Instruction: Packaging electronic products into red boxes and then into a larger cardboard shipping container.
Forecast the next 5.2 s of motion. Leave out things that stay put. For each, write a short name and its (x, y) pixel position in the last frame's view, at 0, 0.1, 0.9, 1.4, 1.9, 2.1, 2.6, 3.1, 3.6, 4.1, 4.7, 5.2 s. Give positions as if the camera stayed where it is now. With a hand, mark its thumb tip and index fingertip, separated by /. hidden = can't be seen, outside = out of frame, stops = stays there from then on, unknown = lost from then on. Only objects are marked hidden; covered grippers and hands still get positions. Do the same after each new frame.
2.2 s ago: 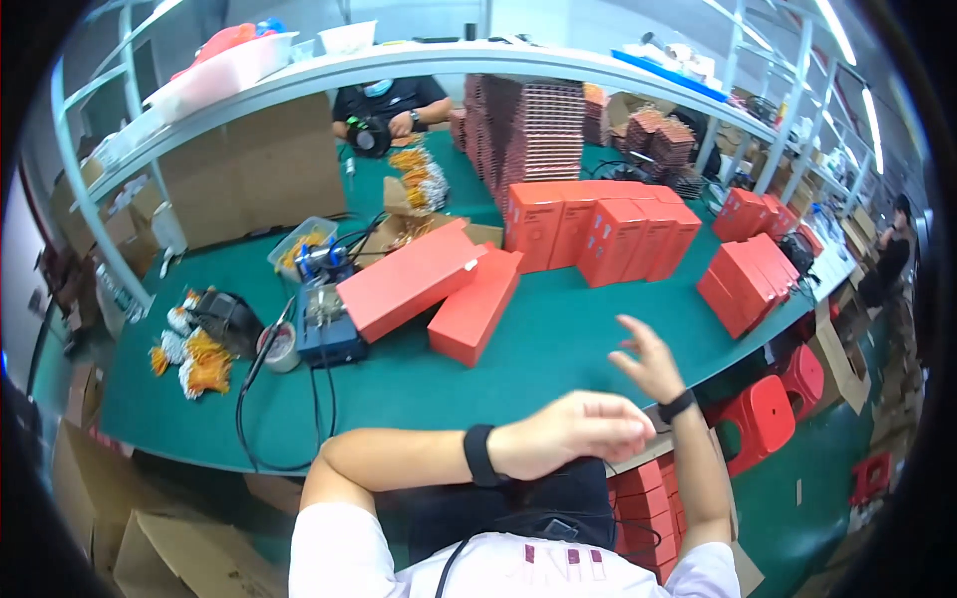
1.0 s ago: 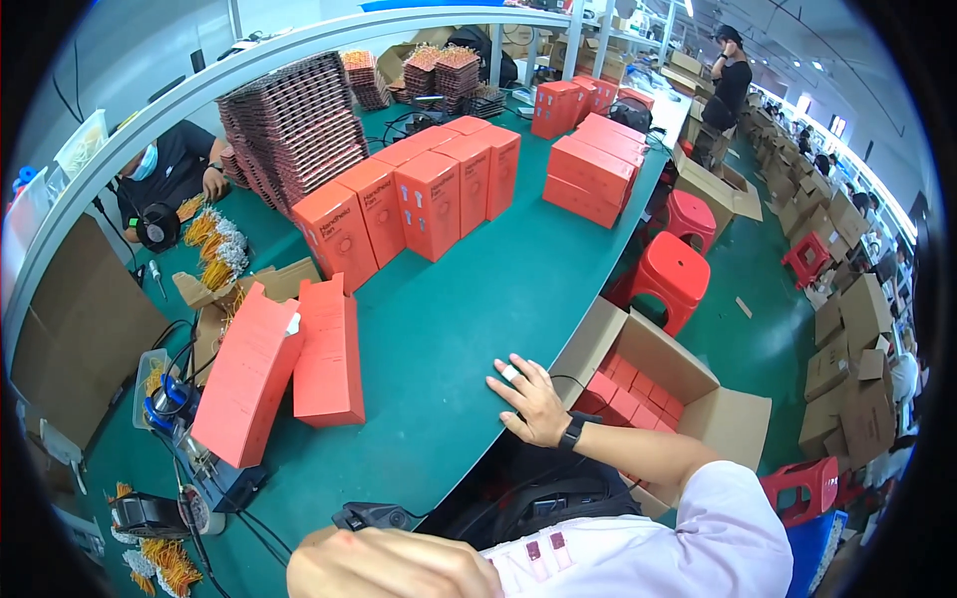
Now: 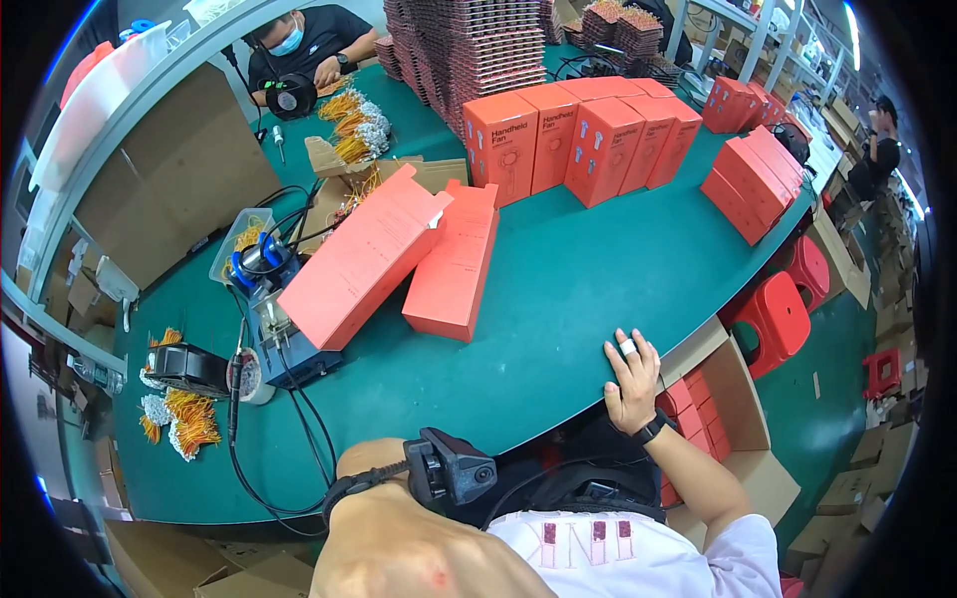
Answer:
right hand: (606, 383)/(610, 346) (607, 384)/(612, 346) (588, 382)/(595, 344) stops

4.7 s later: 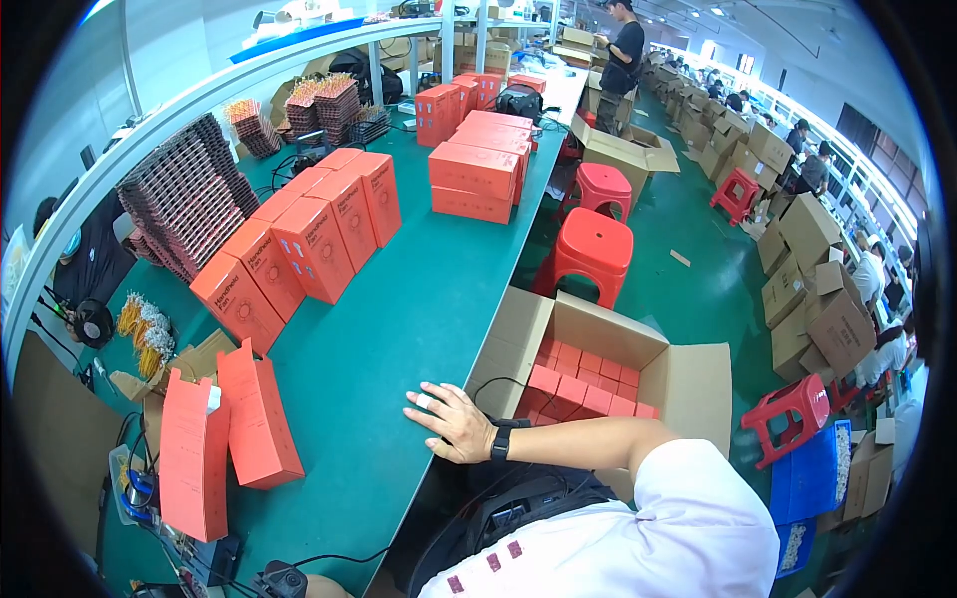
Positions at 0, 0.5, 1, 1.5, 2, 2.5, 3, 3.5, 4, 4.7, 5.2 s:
large cardboard shipping carton: (595, 384) (595, 384) (595, 384) (595, 384) (595, 384) (595, 384) (595, 384) (595, 384) (595, 384) (585, 401) (579, 399)

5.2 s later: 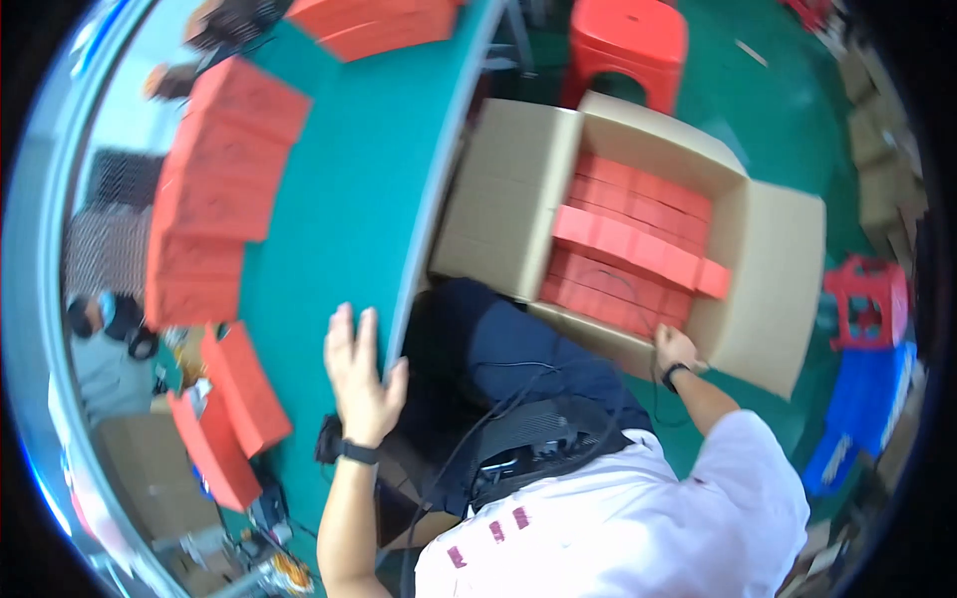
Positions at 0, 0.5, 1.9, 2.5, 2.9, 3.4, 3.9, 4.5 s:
open red box: (247, 389) (247, 389) (276, 427) (260, 422) stops
open red box: (212, 448) (212, 448) (212, 448) (216, 469) (215, 443) stops
large cardboard shipping carton: (631, 247) (632, 244) (653, 233) (637, 251) stops
left hand: (394, 364)/(368, 312) (412, 358)/(380, 307) (319, 480)/(274, 461) (254, 531)/(211, 506) (296, 455)/(232, 425) (382, 397)/(333, 334) (576, 230)/(558, 218) (581, 244)/(556, 225)
right hand: (662, 325)/(666, 334) (666, 320)/(671, 329) (673, 304)/(680, 314) (617, 250)/(614, 244) (520, 309)/(495, 280) (720, 256)/(723, 264) (695, 279)/(710, 296) (709, 277)/(711, 280)

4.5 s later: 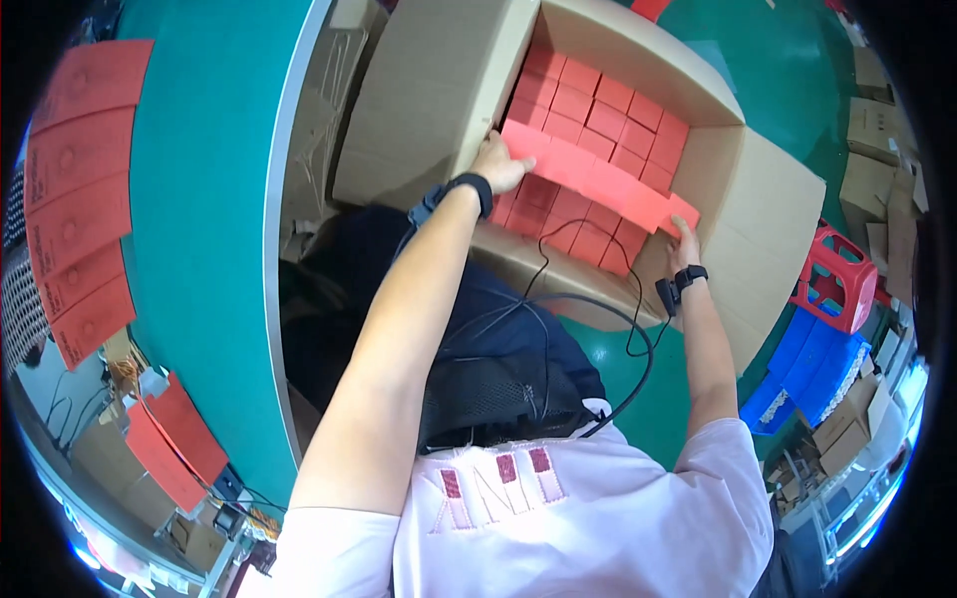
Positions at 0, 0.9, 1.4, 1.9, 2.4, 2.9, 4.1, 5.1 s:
row of red fan boxes: (598, 179) (600, 197) (620, 208) (681, 229) (248, 596) (211, 476) (222, 495) (222, 495)
red Handheld Fan box: (646, 206) (645, 217) (679, 237) (769, 281) hidden (187, 471) (158, 434) (155, 433)
red Handheld Fan box: (680, 217) (682, 222) (719, 254) (817, 295) hidden (164, 507) (124, 294) (277, 430)
left hand: (534, 159)/(505, 132) (541, 190)/(516, 157) (546, 192)/(507, 151) (552, 205)/(478, 146) (231, 550)/(164, 503) (246, 533)/(224, 529) (175, 420)/(110, 421) (320, 504)/(222, 503)
right hand: (681, 215)/(681, 215) (684, 209)/(680, 213) (718, 238)/(715, 238) (818, 327)/(818, 307) unknown

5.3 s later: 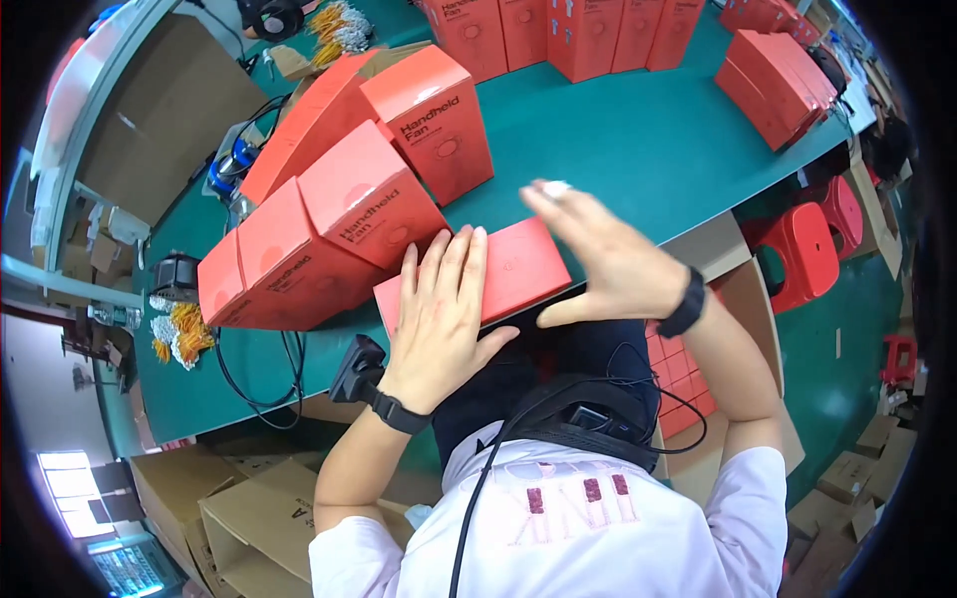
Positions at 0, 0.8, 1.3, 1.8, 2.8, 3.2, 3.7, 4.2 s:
red Handheld Fan box: (486, 278) (558, 290) (560, 280) (590, 260) (549, 223) (598, 233) (660, 225) (694, 250)
clear plastic tray: hidden hidden hidden hidden (568, 245) (634, 255) (757, 249) hidden
left hand: (505, 337)/(480, 229) (533, 349)/(487, 250) (585, 317)/(519, 264) (585, 287)/(510, 219) (520, 285)/(495, 224) (561, 282)/(514, 250) (657, 294)/(651, 287) (636, 291)/(638, 173)
right hand: (557, 303)/(539, 194) (612, 325)/(634, 260) (599, 284)/(635, 272) (625, 268)/(631, 282) (612, 217)/(611, 188) (655, 256)/(626, 211) (683, 245)/(701, 186) (703, 251)/(693, 209)

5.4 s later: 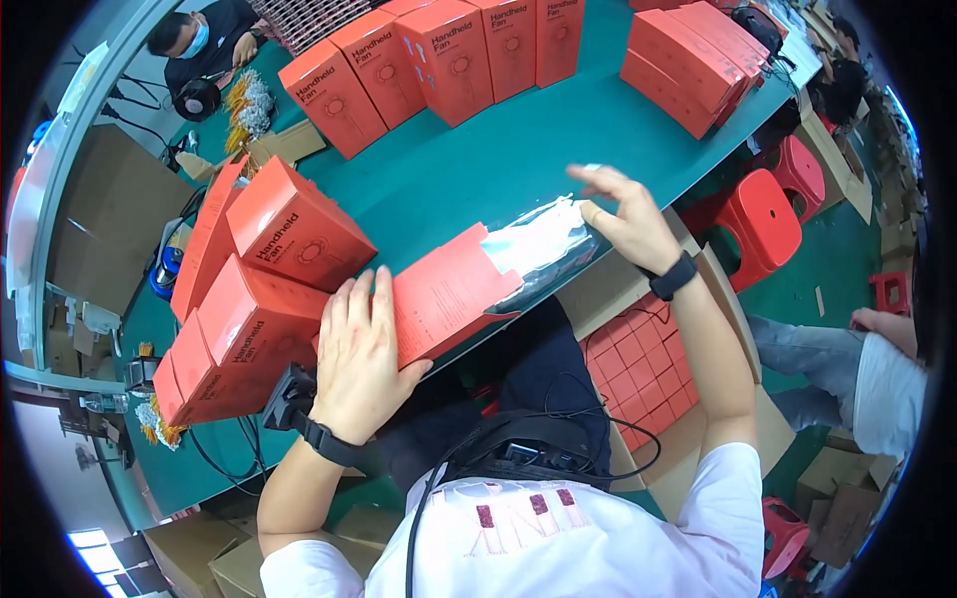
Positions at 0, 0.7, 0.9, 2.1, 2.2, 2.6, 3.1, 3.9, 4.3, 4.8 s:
red Handheld Fan box: (434, 302) (405, 316) (404, 310) (331, 368) stops
handheld fan in white sleeve: (535, 239) (551, 211) (547, 205) (546, 289) (505, 306) (457, 339) (481, 363) (478, 378) (454, 350) (430, 327)
clear plastic tray: (550, 266) (451, 276) stops
left hand: (424, 362)/(387, 270) (518, 292)/(491, 206) (530, 285)/(505, 201) (438, 331)/(472, 270) (392, 352)/(427, 303) (355, 377)/(379, 341) (364, 359)/(399, 331) (357, 336)/(390, 296) (283, 301)/(344, 243) (361, 255)/(416, 246)
right hand: (578, 203)/(566, 182) (614, 159)/(608, 157) (588, 146)/(577, 142) (701, 157)/(683, 108) (695, 192)/(687, 161) (593, 355)/(626, 283) (602, 398)/(614, 374) (538, 432)/(531, 375) (547, 428)/(561, 368) (504, 433)/(506, 359)

